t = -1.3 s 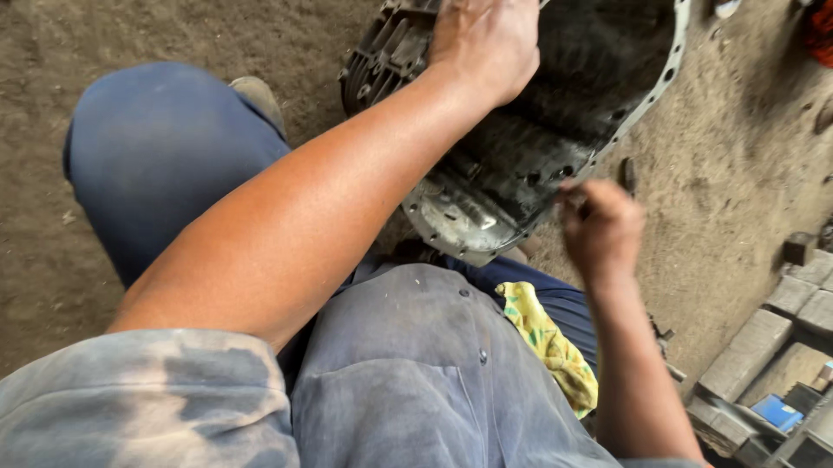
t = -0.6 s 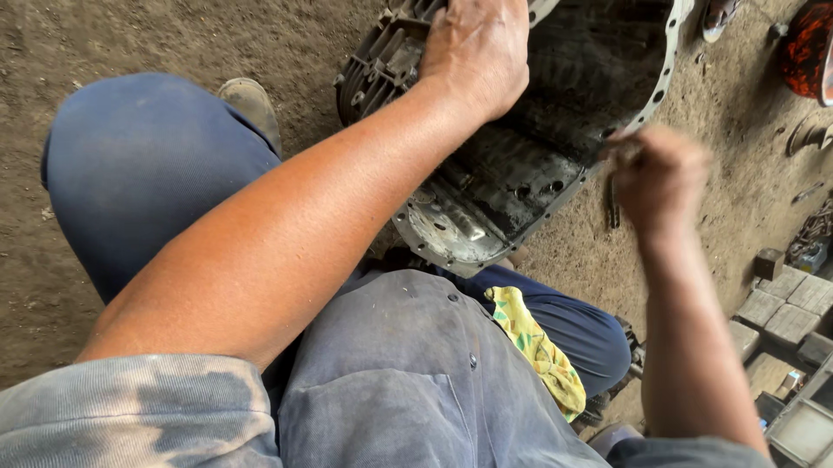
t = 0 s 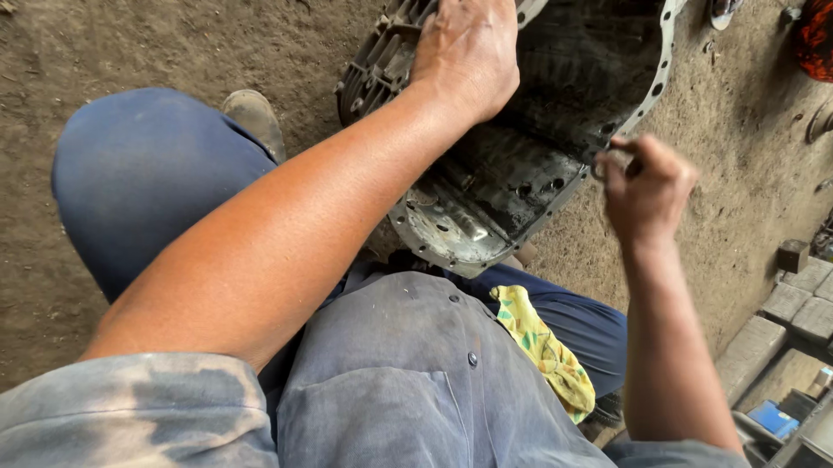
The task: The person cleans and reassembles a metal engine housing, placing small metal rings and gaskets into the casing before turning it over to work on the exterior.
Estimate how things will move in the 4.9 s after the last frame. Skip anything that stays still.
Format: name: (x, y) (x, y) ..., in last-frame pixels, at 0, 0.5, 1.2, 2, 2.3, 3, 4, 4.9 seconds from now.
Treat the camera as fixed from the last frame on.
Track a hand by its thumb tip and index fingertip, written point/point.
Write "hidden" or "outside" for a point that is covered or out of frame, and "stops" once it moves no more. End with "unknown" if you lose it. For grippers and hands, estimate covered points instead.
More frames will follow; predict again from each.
metal engine housing: (521, 117) (514, 121) (512, 115) (504, 120) (503, 127) (503, 131) (494, 118) (502, 111)
small metal gasket: (609, 165) (592, 202) (596, 172) (575, 195) (581, 191) (588, 243) (624, 168) (593, 209)
left hand: (484, 45)/outside (483, 45)/outside (490, 48)/(493, 11) (491, 51)/outside (491, 50)/outside (463, 19)/outside (444, 6)/outside outside
right hand: (606, 150)/(619, 151) (593, 185)/(601, 183) (595, 163)/(602, 164) (561, 184)/(576, 185) (563, 189)/(579, 189) (561, 248)/(592, 222) (588, 173)/(616, 143) (575, 203)/(600, 186)

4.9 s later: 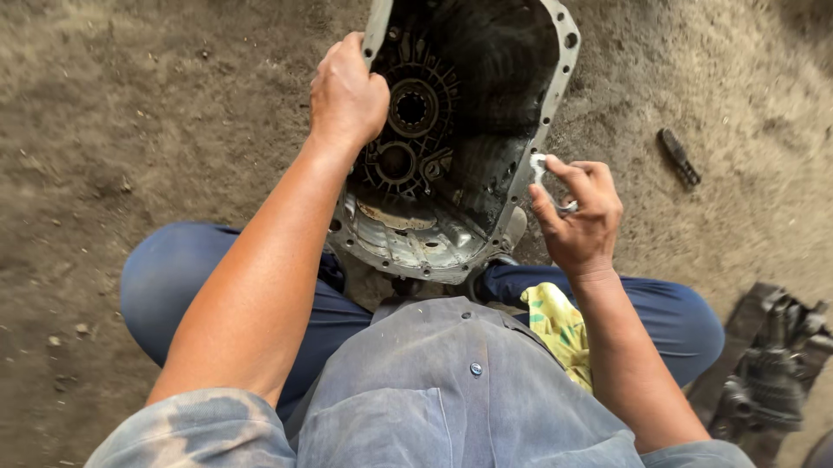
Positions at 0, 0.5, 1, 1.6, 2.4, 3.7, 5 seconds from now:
metal engine housing: (445, 137) (441, 121) (439, 120) (442, 122) (442, 126) (473, 115) hidden
small metal gasket: (553, 185) (549, 157) (549, 151) (551, 155) (580, 150) (573, 206) hidden
left hand: (365, 78)/(358, 43) (368, 69)/(364, 41) (366, 69)/(361, 45) (364, 72)/(359, 38) (364, 75)/(359, 38) (460, 133)/(403, 63) unknown
right hand: (531, 186)/(550, 161) (528, 163)/(544, 136) (529, 153)/(546, 126) (534, 144)/(554, 120) (571, 142)/(571, 130) (582, 205)/(563, 198) (630, 233)/(618, 226)

